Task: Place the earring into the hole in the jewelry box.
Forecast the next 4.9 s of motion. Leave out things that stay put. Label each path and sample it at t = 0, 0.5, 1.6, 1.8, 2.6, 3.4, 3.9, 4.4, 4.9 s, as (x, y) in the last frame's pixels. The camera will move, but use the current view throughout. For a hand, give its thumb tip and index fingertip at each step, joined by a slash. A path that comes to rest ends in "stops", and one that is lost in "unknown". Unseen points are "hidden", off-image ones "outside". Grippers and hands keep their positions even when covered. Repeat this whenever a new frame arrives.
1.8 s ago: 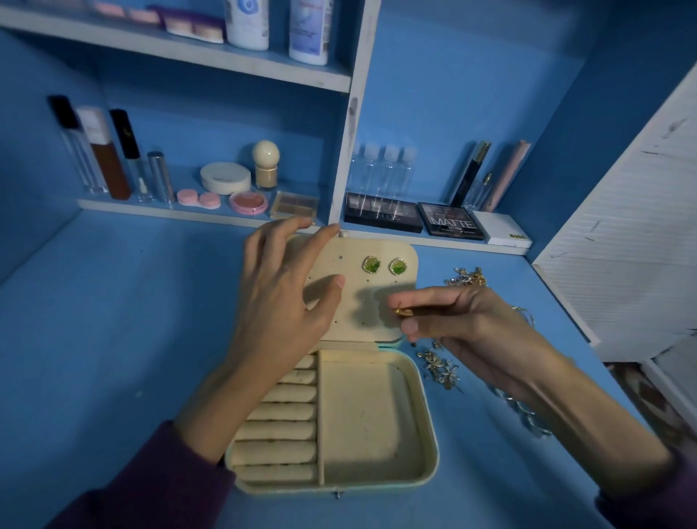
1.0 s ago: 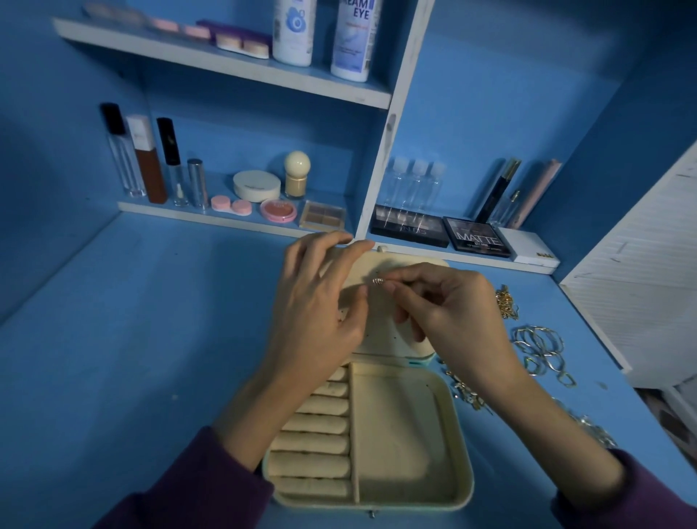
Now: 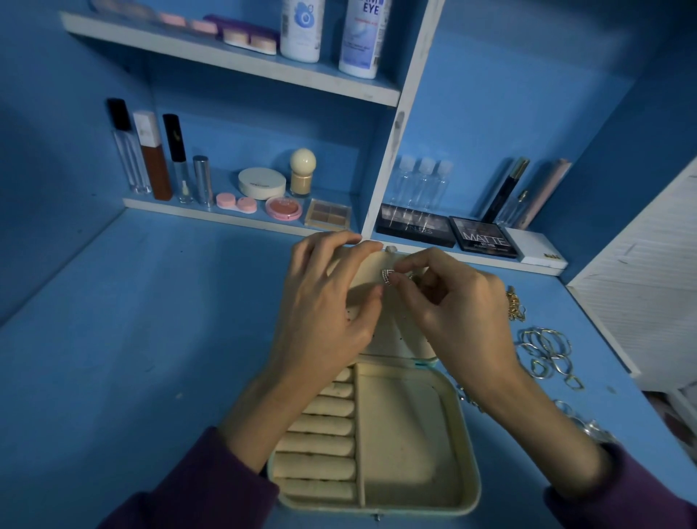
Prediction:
right hand: (395, 273)/(396, 271) (394, 285)/(387, 281) (480, 317)/(462, 316) (469, 312)/(456, 312) (458, 317)/(451, 317) (467, 313)/(457, 313) (465, 315)/(454, 314) stops

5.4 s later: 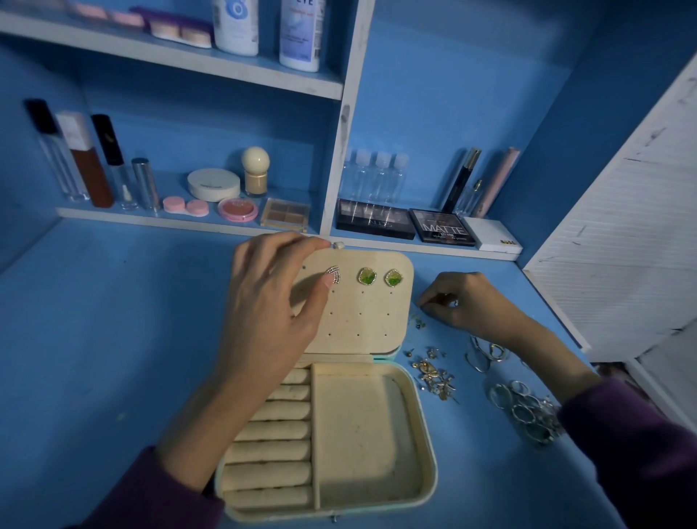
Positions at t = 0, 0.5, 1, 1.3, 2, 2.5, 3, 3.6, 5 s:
silver triangular stud earring: (333, 275) (334, 275) (336, 277) (344, 321) hidden hidden hidden hidden (346, 322)
cream perforated earring panel of the jewelry box: (341, 302) (341, 303) (342, 304) (349, 329) (356, 368) (356, 367) (358, 368) (356, 373) (343, 331)
left hand: (329, 269)/(322, 240) (331, 270)/(322, 240) (333, 271)/(327, 241) (339, 314)/(326, 292) (326, 349)/(307, 352) (325, 348)/(308, 348) (327, 347)/(306, 353) (326, 349)/(310, 354) (335, 313)/(313, 300)
right hand: (426, 309)/(419, 308) (423, 306)/(418, 307) (415, 277)/(408, 279) (378, 266)/(372, 268) (346, 351)/(338, 356) (346, 353)/(340, 356) (341, 358)/(334, 360) (350, 357)/(339, 361) (376, 236)/(353, 284)

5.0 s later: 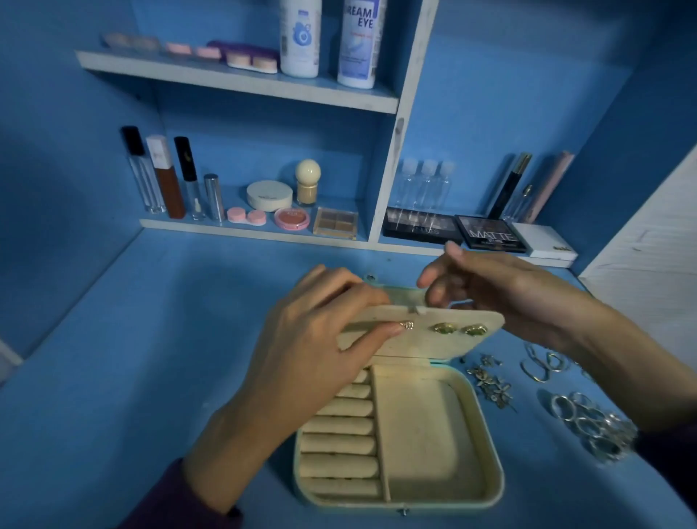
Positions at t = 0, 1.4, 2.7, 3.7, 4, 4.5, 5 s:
silver triangular stud earring: (407, 325) (395, 280) stops
silver triangular stud earring: hidden hidden hidden (495, 352) (500, 345) (438, 342) (367, 292)
cream perforated earring panel of the jewelry box: (408, 333) (392, 304) (391, 305) (392, 305) (391, 306) (391, 305) (376, 312)
left hand: (402, 315)/(378, 303) (367, 289)/(368, 242) (371, 288)/(364, 241) (370, 291)/(366, 240) (370, 291)/(366, 238) (367, 289)/(363, 240) (351, 293)/(360, 247)
right hand: (443, 243)/(416, 288) (489, 366)/(479, 370) (495, 370)/(475, 372) (493, 344)/(480, 336) (496, 340)/(481, 327) (437, 357)/(430, 320) (373, 292)/(374, 271)

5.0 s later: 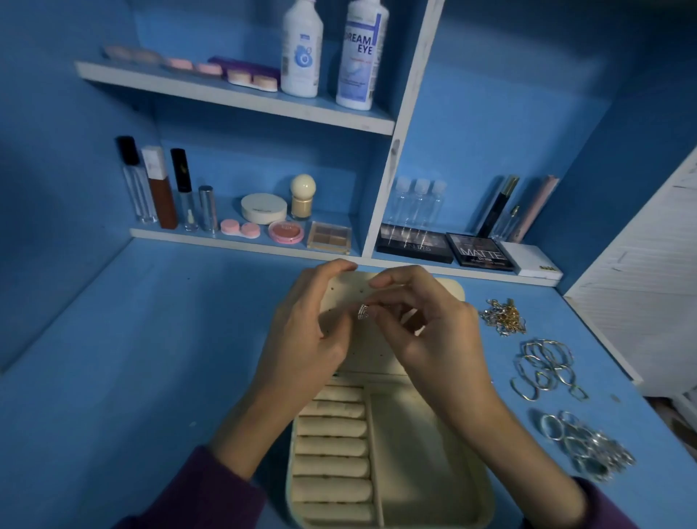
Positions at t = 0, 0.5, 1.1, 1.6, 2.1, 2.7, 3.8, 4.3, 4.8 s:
silver triangular stud earring: (363, 311) (363, 301) stops
cream perforated earring panel of the jewelry box: (370, 330) (368, 331) (369, 331) (378, 326) (386, 324) stops
left hand: (345, 311)/(355, 265) (351, 311)/(360, 261) (356, 301)/(360, 269) stops
right hand: (367, 311)/(369, 291) (370, 299)/(367, 276) (376, 296)/(381, 290) (413, 284)/(401, 279) (476, 321)/(465, 324) (466, 341)/(456, 338) (476, 337)/(466, 336) stops

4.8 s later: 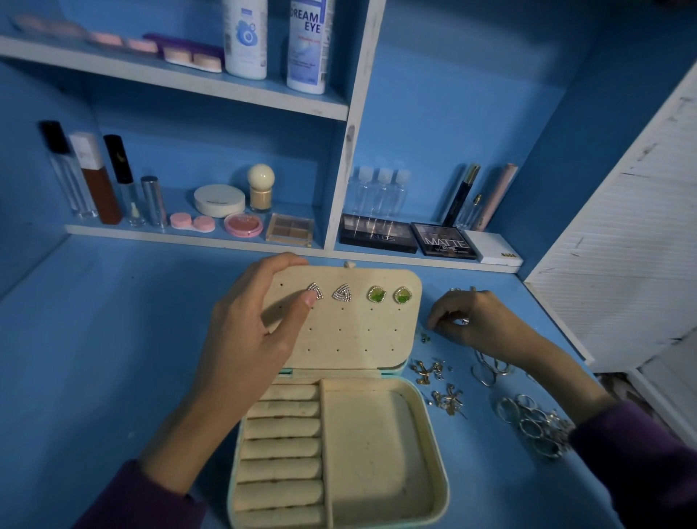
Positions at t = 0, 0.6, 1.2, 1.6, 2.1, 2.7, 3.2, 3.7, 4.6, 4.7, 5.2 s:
cream perforated earring panel of the jewelry box: (340, 317) (339, 317) (340, 318) (341, 321) (356, 364) (357, 377) (359, 378) (357, 378) (359, 389) stops
left hand: (313, 295)/(312, 267) (315, 294)/(312, 265) (314, 294)/(311, 266) (326, 295)/(310, 259) (308, 358)/(292, 349) (308, 367)/(290, 365) (307, 367)/(288, 364) (308, 363)/(288, 365) (309, 370)/(294, 367) stops
right hand: (438, 328)/(428, 330) (434, 331)/(427, 330) (434, 327)/(431, 327) (426, 295)/(422, 297) (354, 304)/(345, 304) (323, 361)/(316, 364) (323, 361)/(316, 363) (322, 362)/(314, 367) (330, 366)/(320, 373) (328, 367)/(320, 378) (321, 379)/(314, 388)

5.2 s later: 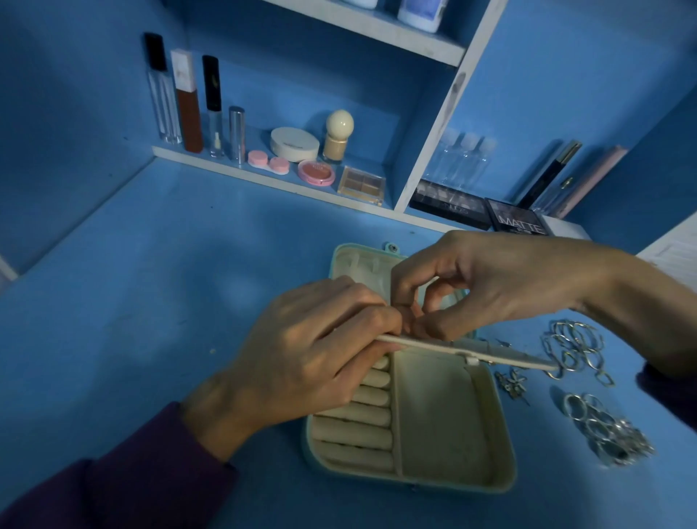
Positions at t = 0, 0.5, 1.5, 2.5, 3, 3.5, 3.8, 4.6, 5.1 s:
cream perforated earring panel of the jewelry box: (458, 350) (461, 348) (424, 277) stops
gold flower-shaped earring: hidden hidden hidden hidden hidden hidden (522, 364) (524, 325) (472, 298)
left hand: (402, 319)/(392, 313) (403, 320)/(389, 315) (417, 246)/(401, 206) (364, 232)/(384, 200) (365, 233)/(383, 201) (366, 233)/(384, 202) (367, 233)/(383, 201) (371, 233)/(385, 202) (380, 232)/(394, 198)
right hand: (413, 333)/(405, 341) (410, 326)/(394, 321) (524, 225)/(475, 252) (530, 350)/(512, 355) (520, 382)/(513, 381) (529, 355)/(527, 361) (519, 358)/(517, 366) (526, 325)/(521, 323) (482, 314)/(457, 286)

